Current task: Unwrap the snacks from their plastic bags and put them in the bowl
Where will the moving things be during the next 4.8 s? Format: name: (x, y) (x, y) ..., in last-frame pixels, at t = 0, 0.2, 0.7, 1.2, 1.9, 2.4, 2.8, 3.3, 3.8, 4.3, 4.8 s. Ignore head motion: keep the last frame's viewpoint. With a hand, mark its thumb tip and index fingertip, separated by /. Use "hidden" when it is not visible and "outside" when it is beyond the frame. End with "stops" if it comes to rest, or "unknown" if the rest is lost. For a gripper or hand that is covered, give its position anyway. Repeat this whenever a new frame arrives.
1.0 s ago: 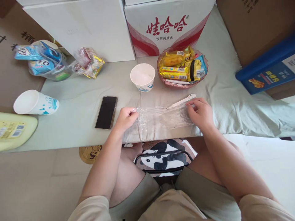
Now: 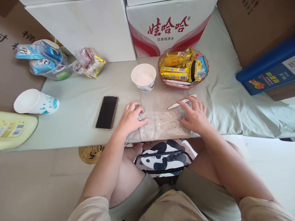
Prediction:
clear plastic bag: (162, 126) (162, 127) (164, 133) (158, 110) (163, 118) (158, 125) (156, 124) (157, 122) (159, 118) (159, 114) (162, 113)
left hand: (146, 119)/(143, 116) (146, 119)/(142, 120) (159, 125)/(152, 121) (143, 103)/(140, 104) (155, 115)/(153, 111) (150, 111)/(149, 115) (152, 114)/(148, 109) (151, 111)/(144, 101) (156, 112)/(153, 111) (155, 111)/(151, 110) (153, 111)/(152, 109)
right hand: (185, 117)/(177, 103) (185, 123)/(174, 108) (167, 130)/(162, 118) (169, 112)/(168, 119) (168, 114)/(165, 116) (171, 117)/(168, 118) (172, 115)/(167, 114) (165, 119)/(166, 107) (167, 116)/(169, 115) (167, 114)/(169, 115) (171, 111)/(174, 113)

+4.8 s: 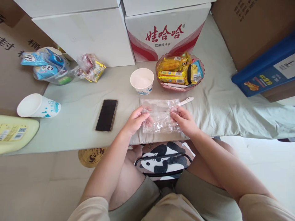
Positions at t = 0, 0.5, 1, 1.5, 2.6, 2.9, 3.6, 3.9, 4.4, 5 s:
clear plastic bag: (160, 115) (159, 114) (152, 107) (153, 108) (152, 108) (156, 113) (156, 115) (158, 115) (159, 115) (159, 112)
left hand: (152, 113)/(151, 111) (150, 112)/(148, 110) (144, 106)/(141, 105) (147, 106)/(144, 106) (146, 106)/(145, 105) (153, 111)/(150, 111) (150, 116)/(146, 114) (151, 118)/(149, 113) (154, 117)/(150, 111) (149, 112)/(148, 110)
right hand: (169, 113)/(171, 115) (173, 112)/(169, 112) (167, 118)/(169, 113) (167, 114)/(171, 107) (166, 117)/(166, 109) (170, 111)/(174, 112) (190, 99)/(180, 100) (170, 116)/(169, 106) (166, 116)/(168, 106) (171, 110)/(172, 111)

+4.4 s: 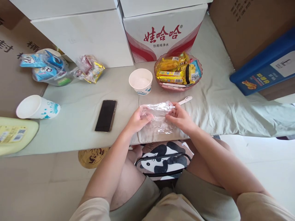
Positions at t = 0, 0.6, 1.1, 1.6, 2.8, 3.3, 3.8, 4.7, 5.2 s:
clear plastic bag: (158, 115) (158, 112) (160, 112) (165, 114) (143, 79) hidden hidden hidden hidden
clear plastic bag: (84, 65) (84, 65) (84, 65) (84, 65) (84, 65) (84, 65) (84, 65) (92, 65) (54, 63)
red snack packets: (86, 63) (86, 63) (86, 63) (86, 63) (86, 63) (86, 63) (86, 63) (94, 64) (56, 63)
yellow snacks in clear wrap: (95, 72) (95, 72) (95, 72) (95, 72) (95, 72) (95, 72) (95, 72) (95, 72) (86, 80)
left hand: (153, 117)/(149, 111) (148, 112)/(147, 110) (148, 115)/(144, 109) (166, 119)/(163, 108) (141, 81)/(141, 77) (153, 63)/(154, 52) (169, 72)/(173, 62) (101, 72)/(94, 62) (61, 70)/(45, 57)
right hand: (165, 116)/(167, 106) (170, 110)/(171, 110) (170, 110)/(175, 103) (168, 116)/(173, 118) (161, 112)/(161, 115) (164, 109)/(164, 111) (167, 108)/(166, 110) (153, 118)/(153, 121) (154, 121)/(152, 123)

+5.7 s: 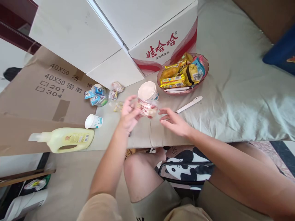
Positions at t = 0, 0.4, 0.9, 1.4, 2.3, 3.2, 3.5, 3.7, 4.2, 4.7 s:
clear plastic bag: (146, 108) (167, 107) (151, 115) (155, 117) (160, 117) (160, 113) (160, 115) (162, 115) (158, 115) (157, 114)
red snack packets: (147, 109) (166, 108) (150, 116) (152, 118) (158, 117) (161, 114) (162, 115) (164, 115) (162, 116) (161, 115)
white utility knife: (189, 105) (189, 105) (181, 109) (165, 116) (171, 111) (180, 108) (181, 110) hidden hidden hidden
left hand: (141, 108)/(135, 98) (166, 116)/(163, 106) (152, 116)/(148, 110) (156, 122)/(152, 109) (158, 119)/(158, 118) (147, 114)/(143, 107) (146, 113)/(147, 112) (150, 116)/(149, 111) (142, 113)/(144, 114) (142, 114)/(145, 113)
right hand: (159, 123)/(157, 114) (173, 117)/(166, 108) (188, 110)/(183, 105) (168, 118)/(165, 116) (174, 114)/(171, 111) (179, 112)/(174, 107) (174, 113)/(175, 104) (176, 113)/(176, 108) (175, 113)/(174, 114) (174, 114)/(173, 116)

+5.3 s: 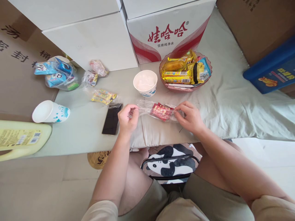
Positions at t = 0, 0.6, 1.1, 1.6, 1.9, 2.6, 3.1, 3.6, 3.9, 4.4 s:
clear plastic bag: (156, 111) (158, 118) (151, 122) (152, 122) (150, 123) (151, 123) (152, 123) (153, 123) (153, 122) (156, 119)
red snack packets: (161, 112) (159, 115) (157, 116) (160, 122) (167, 120) (143, 80) (143, 78) (140, 81) (143, 78) (150, 72)
left hand: (136, 108)/(138, 110) (146, 113)/(144, 104) (148, 110)/(148, 114) (143, 109)/(143, 113) (139, 109)/(140, 113) (137, 110)/(138, 114) (138, 109)/(139, 114) (138, 109)/(139, 114) (139, 109)/(140, 113) (143, 109)/(144, 113)
right hand: (176, 112)/(174, 113) (172, 128)/(167, 125) (169, 120)/(165, 118) (163, 122)/(160, 118) (167, 121)/(163, 114) (147, 87)/(148, 86) (141, 83)/(140, 71) (137, 86)/(141, 80) (142, 78)/(144, 78) (150, 72)/(150, 68)

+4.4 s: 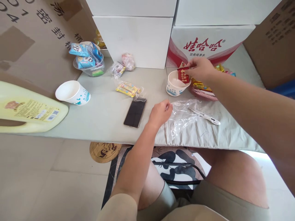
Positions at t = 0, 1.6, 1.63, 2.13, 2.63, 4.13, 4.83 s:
clear plastic bag: (183, 118) (186, 120) (186, 120) (186, 119) (185, 120) (183, 130) (182, 124)
red snack packets: (183, 74) (236, 67) (236, 67) (223, 71) (224, 69) (228, 71) (228, 71)
left hand: (171, 106)/(170, 110) (176, 106)/(176, 111) (176, 106)/(176, 111) (176, 105)/(176, 111) (177, 106)/(176, 111) (162, 112)/(165, 103) (191, 151)/(196, 152)
right hand: (184, 74)/(185, 70) (236, 58)/(238, 72) (236, 58)/(238, 72) (221, 65)/(224, 75) (219, 71)/(224, 72) (207, 136)/(203, 125) (207, 134)/(202, 127)

